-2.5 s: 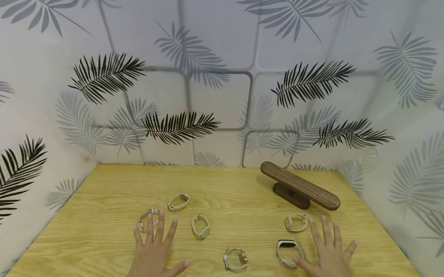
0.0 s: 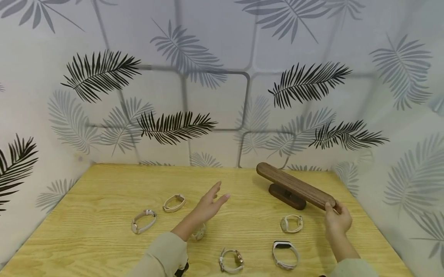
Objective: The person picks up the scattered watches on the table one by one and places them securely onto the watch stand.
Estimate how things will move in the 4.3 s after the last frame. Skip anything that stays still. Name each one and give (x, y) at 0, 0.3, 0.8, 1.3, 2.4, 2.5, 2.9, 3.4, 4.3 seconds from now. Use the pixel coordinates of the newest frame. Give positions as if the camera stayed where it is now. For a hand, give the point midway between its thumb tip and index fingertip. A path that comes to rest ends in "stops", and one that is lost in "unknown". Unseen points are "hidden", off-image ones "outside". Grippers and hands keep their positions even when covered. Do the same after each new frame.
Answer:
dark wooden watch stand: (295, 187) (293, 187) (290, 190) (290, 189) (288, 191) (286, 192) (282, 192) (274, 193) (255, 196)
left hand: (226, 183) (223, 183) (230, 183) (248, 177) (249, 178) (247, 179) (244, 182) (236, 184) (219, 188)
right hand: (324, 196) (326, 194) (324, 190) (325, 190) (323, 190) (321, 190) (316, 190) (308, 190) (291, 191)

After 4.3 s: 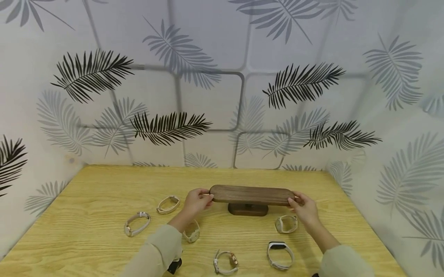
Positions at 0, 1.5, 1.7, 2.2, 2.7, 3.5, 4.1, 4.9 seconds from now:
dark wooden watch stand: (250, 197) (226, 204) stops
cream watch with round cream dial: (191, 231) (191, 231) (191, 231) (191, 229) (193, 228) (186, 226) (195, 233) (221, 231)
left hand: (214, 189) (187, 198) (187, 198) (193, 220) (198, 226) (188, 219) (199, 222) (224, 214)
right hand: (286, 191) (263, 195) (263, 195) (265, 196) (258, 200) (254, 197) (248, 198) (224, 222)

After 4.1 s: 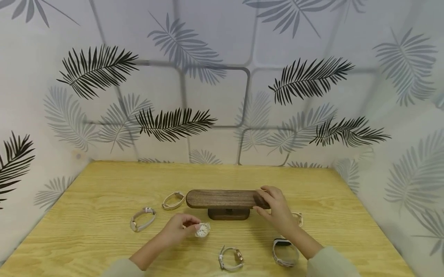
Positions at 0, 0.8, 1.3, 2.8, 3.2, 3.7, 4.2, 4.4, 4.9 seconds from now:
cream watch with round cream dial: (202, 230) (227, 229) (246, 225) (283, 198) (276, 196) (273, 199) stops
left hand: (204, 218) (229, 211) (215, 195) (209, 194) stops
right hand: (253, 195) (229, 219) (248, 216) (283, 191) (275, 189) (271, 193) stops

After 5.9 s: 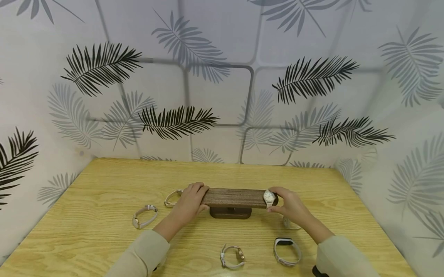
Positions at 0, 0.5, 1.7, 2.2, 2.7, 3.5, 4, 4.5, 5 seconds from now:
cream watch with round cream dial: (269, 198) (269, 198) (265, 198) (260, 198) (253, 198) (241, 198) stops
right hand: (265, 195) (265, 195) (260, 196) (255, 196) (248, 196) (237, 195) (242, 193) (257, 192) (257, 194)

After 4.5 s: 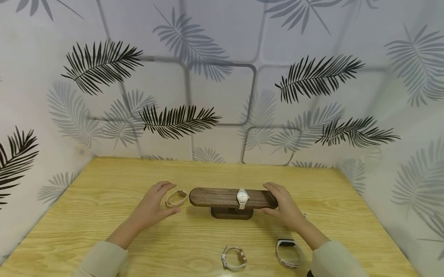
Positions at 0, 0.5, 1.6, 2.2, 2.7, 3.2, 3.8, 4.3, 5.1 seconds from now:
white-dial watch with pale lilac strap: (146, 216) (146, 215) (149, 212) (172, 209) (180, 203) (189, 198) (191, 197) (193, 196) (203, 196)
left hand: (183, 193) (154, 209) (154, 210) (175, 206) (188, 197) (196, 194) (198, 193) (200, 191) (207, 192)

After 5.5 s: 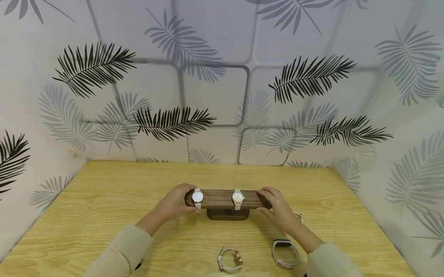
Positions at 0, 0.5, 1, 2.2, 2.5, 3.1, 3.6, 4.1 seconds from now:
white-dial watch with pale lilac strap: (198, 198) (198, 198) (200, 198) (224, 199) stops
small cream-strap watch: (299, 218) (299, 218) (299, 218) (299, 218) (299, 218) (299, 218) (299, 218) (286, 223)
left hand: (201, 194) (202, 195) (204, 195) (226, 195) (227, 194) (217, 194) (205, 193) (202, 193)
right hand: (255, 195) (255, 195) (255, 195) (255, 195) (256, 196) (263, 195) (280, 208) (281, 215)

